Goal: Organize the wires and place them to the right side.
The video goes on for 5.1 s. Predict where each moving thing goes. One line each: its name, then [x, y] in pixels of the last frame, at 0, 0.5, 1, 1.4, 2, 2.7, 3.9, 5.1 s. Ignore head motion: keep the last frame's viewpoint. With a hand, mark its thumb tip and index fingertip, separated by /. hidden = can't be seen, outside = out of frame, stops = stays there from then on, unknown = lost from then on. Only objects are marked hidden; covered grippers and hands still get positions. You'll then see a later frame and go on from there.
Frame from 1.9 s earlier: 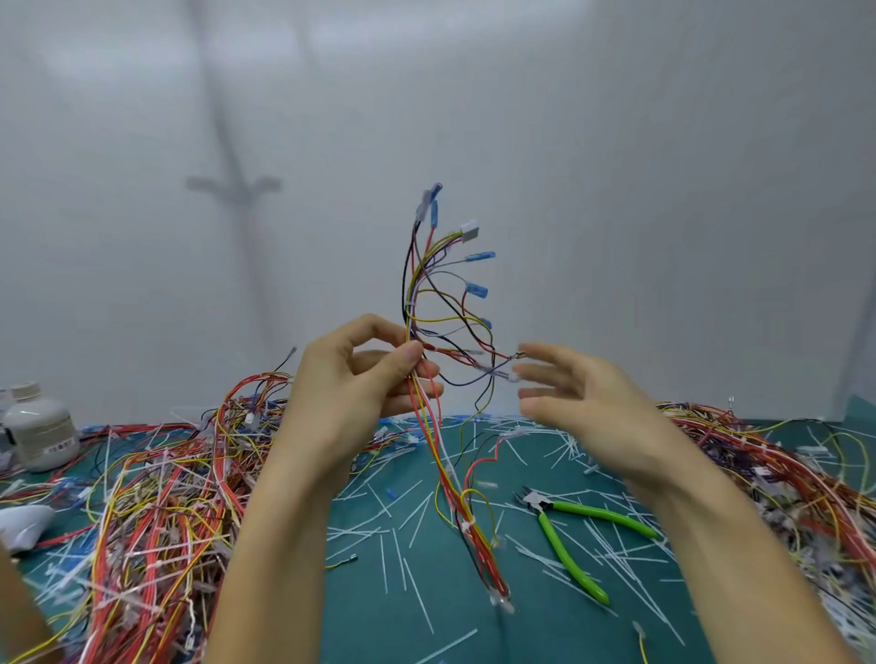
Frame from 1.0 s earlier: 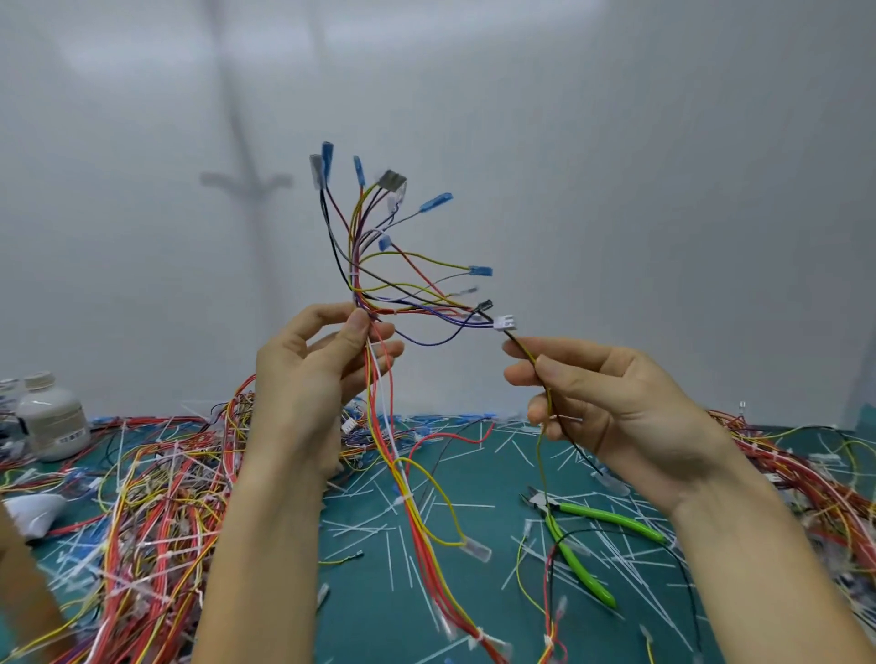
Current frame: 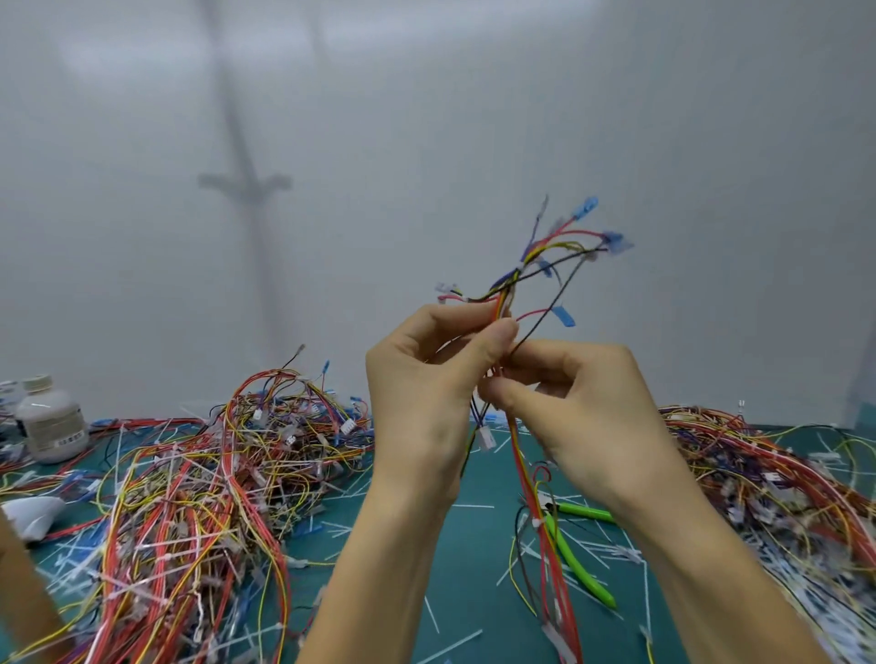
multicolored wire harness: [506, 397] [568, 388] [547, 370] [543, 346] [518, 299] [510, 271] [631, 402] outside
left hand: [509, 329]/[500, 317] [567, 491]/[562, 465] [510, 435]/[513, 436] [474, 442]/[472, 443] [447, 375]/[459, 355] [424, 327]/[423, 297] [494, 474]/[522, 485] [816, 598]/[819, 611]
right hand: [475, 375]/[469, 368] [595, 314]/[586, 315] [592, 318]/[584, 320] [655, 304]/[654, 297] [645, 314]/[651, 311] [623, 314]/[623, 311] [668, 308]/[635, 304] [756, 383]/[783, 356]

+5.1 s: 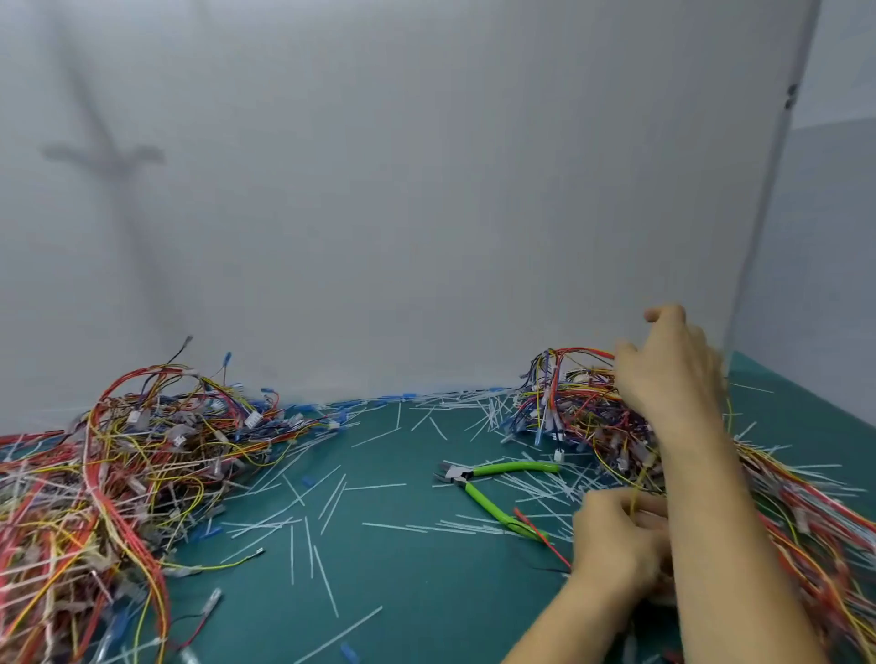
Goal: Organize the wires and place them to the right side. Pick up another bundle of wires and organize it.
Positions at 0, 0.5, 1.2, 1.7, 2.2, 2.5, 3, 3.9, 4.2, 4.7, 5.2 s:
multicolored wire harness: [732, 459] [663, 424] stops
multicolored wire harness: [93, 479] [93, 479] [93, 479] [93, 479] [93, 479] [93, 479] [196, 436] [444, 362] [384, 393] [396, 383] [413, 375]
left hand: [677, 528]/[675, 540] [575, 476]/[585, 461] [277, 410]/[282, 403] [255, 395]/[256, 392] [309, 401]/[310, 400] [245, 420]/[218, 416] [190, 416]/[142, 410] [336, 334]/[350, 350] [304, 328]/[338, 314] [309, 329]/[341, 300] [317, 319]/[348, 321]
right hand: [628, 342]/[651, 315] [538, 331]/[528, 334] [383, 396]/[386, 387] [377, 395]/[377, 378] [381, 393]/[380, 377] [381, 394]/[380, 378] [382, 392]/[380, 376] [450, 349]/[423, 334] [392, 401]/[366, 405] [402, 389]/[398, 402] [447, 348]/[397, 280]

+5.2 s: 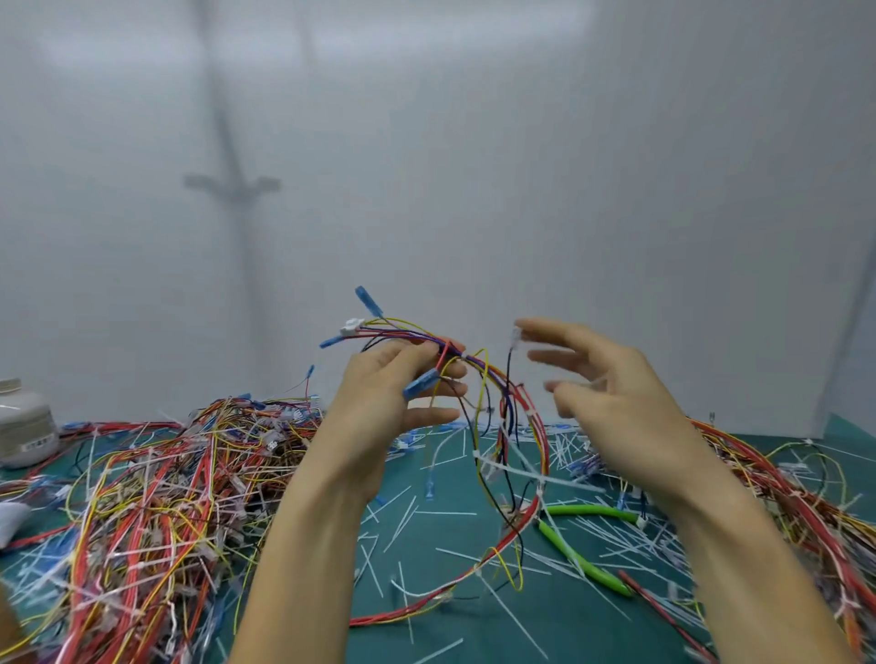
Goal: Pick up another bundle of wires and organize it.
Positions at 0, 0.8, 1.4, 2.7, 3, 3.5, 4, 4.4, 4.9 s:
multicolored wire harness: [527, 411] [517, 408] [543, 397] [516, 408] [556, 394] [570, 387] [459, 375] [433, 356] [401, 349]
left hand: [433, 348]/[463, 353] [479, 358]/[487, 371] [445, 335]/[456, 347] [475, 355]/[476, 348] [463, 387]/[464, 387] [526, 480]/[531, 452] [456, 381]/[460, 367] [423, 339]/[428, 321] unknown
right hand: [553, 386]/[511, 317] [505, 366]/[497, 368] [530, 347]/[535, 352] [491, 385]/[492, 370] [539, 353]/[543, 338] [558, 328]/[569, 313] [549, 343]/[579, 304] [476, 438]/[468, 449] [493, 451]/[486, 446]

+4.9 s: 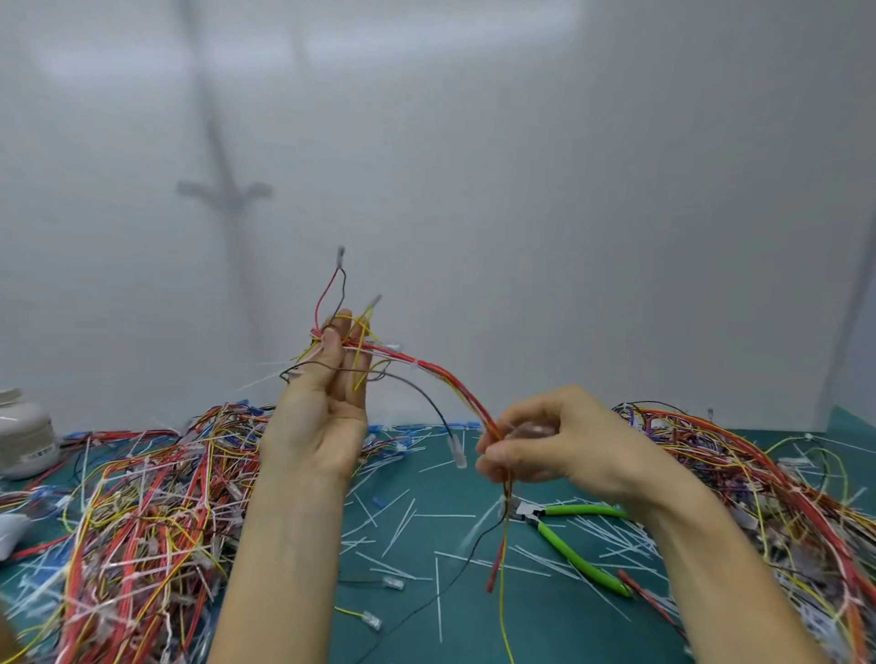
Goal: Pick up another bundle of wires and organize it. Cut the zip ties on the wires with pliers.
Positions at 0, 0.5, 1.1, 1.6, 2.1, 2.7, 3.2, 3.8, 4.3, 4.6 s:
multicolored wire harness: [390, 353] [423, 338] [350, 363] [491, 385] [526, 424] [513, 416] [500, 412] [454, 411] [439, 407] [437, 411]
right hand: [486, 454]/[478, 449] [530, 360]/[530, 350] [509, 465]/[477, 432] [548, 317]/[512, 332] [537, 352]/[537, 337] [493, 385]/[503, 324] [477, 388]/[495, 313] [529, 376]/[524, 386] [571, 505]/[555, 492] [567, 512]/[552, 494]

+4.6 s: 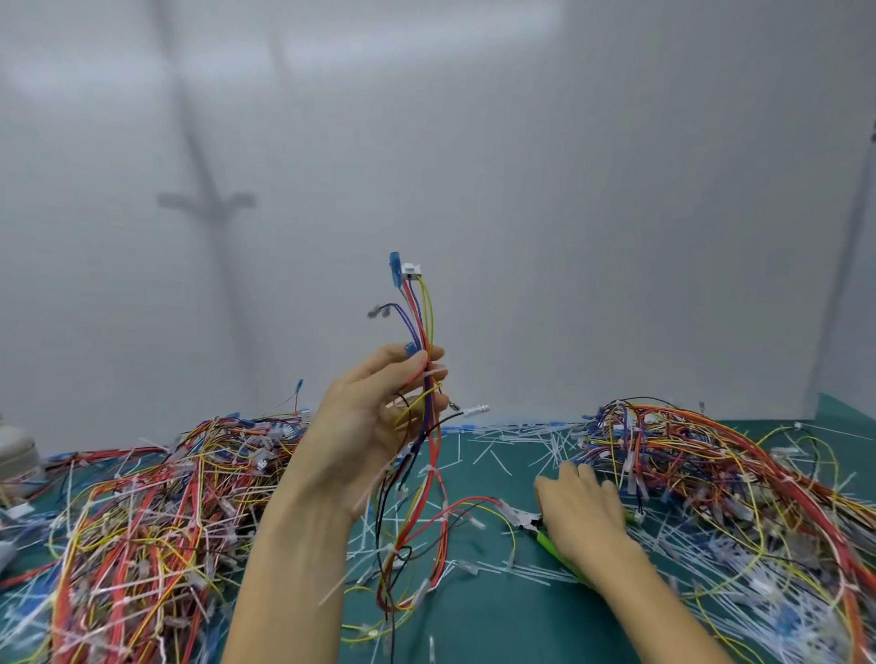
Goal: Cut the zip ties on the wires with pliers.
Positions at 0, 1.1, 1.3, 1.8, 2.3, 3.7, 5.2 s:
multicolored wire harness: [430, 418] [456, 417] [456, 418] [443, 413] [453, 412] [460, 412] [512, 403]
green-handled cutting pliers: [550, 534] [582, 358] [558, 363] [521, 406] [523, 401] [524, 405] [572, 354]
left hand: [425, 364]/[445, 362] [436, 367]/[453, 356] [441, 371]/[447, 356] [428, 361]/[430, 343] [444, 363]/[443, 344] [450, 367]/[450, 349] [480, 424]/[496, 431]
right hand: [565, 511]/[549, 494] [601, 320]/[555, 336] [533, 341]/[515, 351] [483, 402]/[496, 426] [481, 389]/[502, 418] [485, 394]/[511, 424] [514, 348]/[536, 349]

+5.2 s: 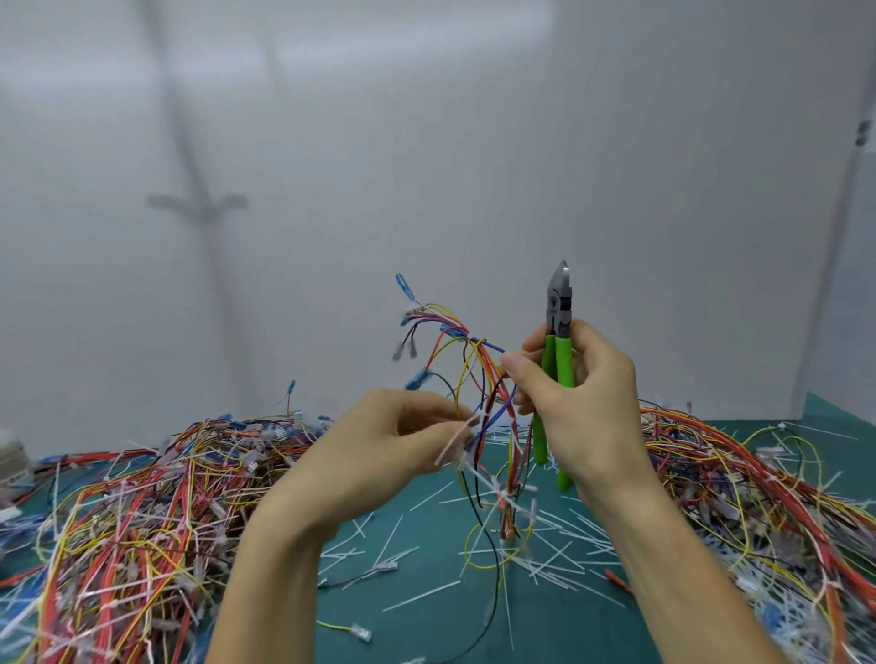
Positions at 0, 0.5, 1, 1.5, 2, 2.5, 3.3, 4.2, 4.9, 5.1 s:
multicolored wire harness: [500, 404] [492, 389] [466, 400] [467, 416] [472, 422] [474, 424] [458, 412] [433, 398] [430, 394] [427, 394]
green-handled cutting pliers: [557, 356] [567, 354] [535, 368] [529, 414] [529, 416] [531, 417] [497, 399] [502, 402] stops
left hand: [468, 425]/[484, 432] [475, 400]/[485, 398] [450, 394]/[443, 393] [455, 408]/[447, 401] [456, 413]/[456, 409] [459, 413]/[461, 412] [442, 378]/[445, 386] [430, 360]/[421, 358] [420, 363]/[402, 359] [415, 363]/[394, 356]
right hand: [502, 350]/[523, 351] [515, 345]/[532, 347] [508, 357]/[502, 372] [498, 427]/[493, 406] [484, 428]/[499, 416] [484, 420]/[528, 420] [441, 408]/[469, 414] [456, 396]/[482, 401] [452, 397]/[480, 403] [448, 396]/[476, 405]

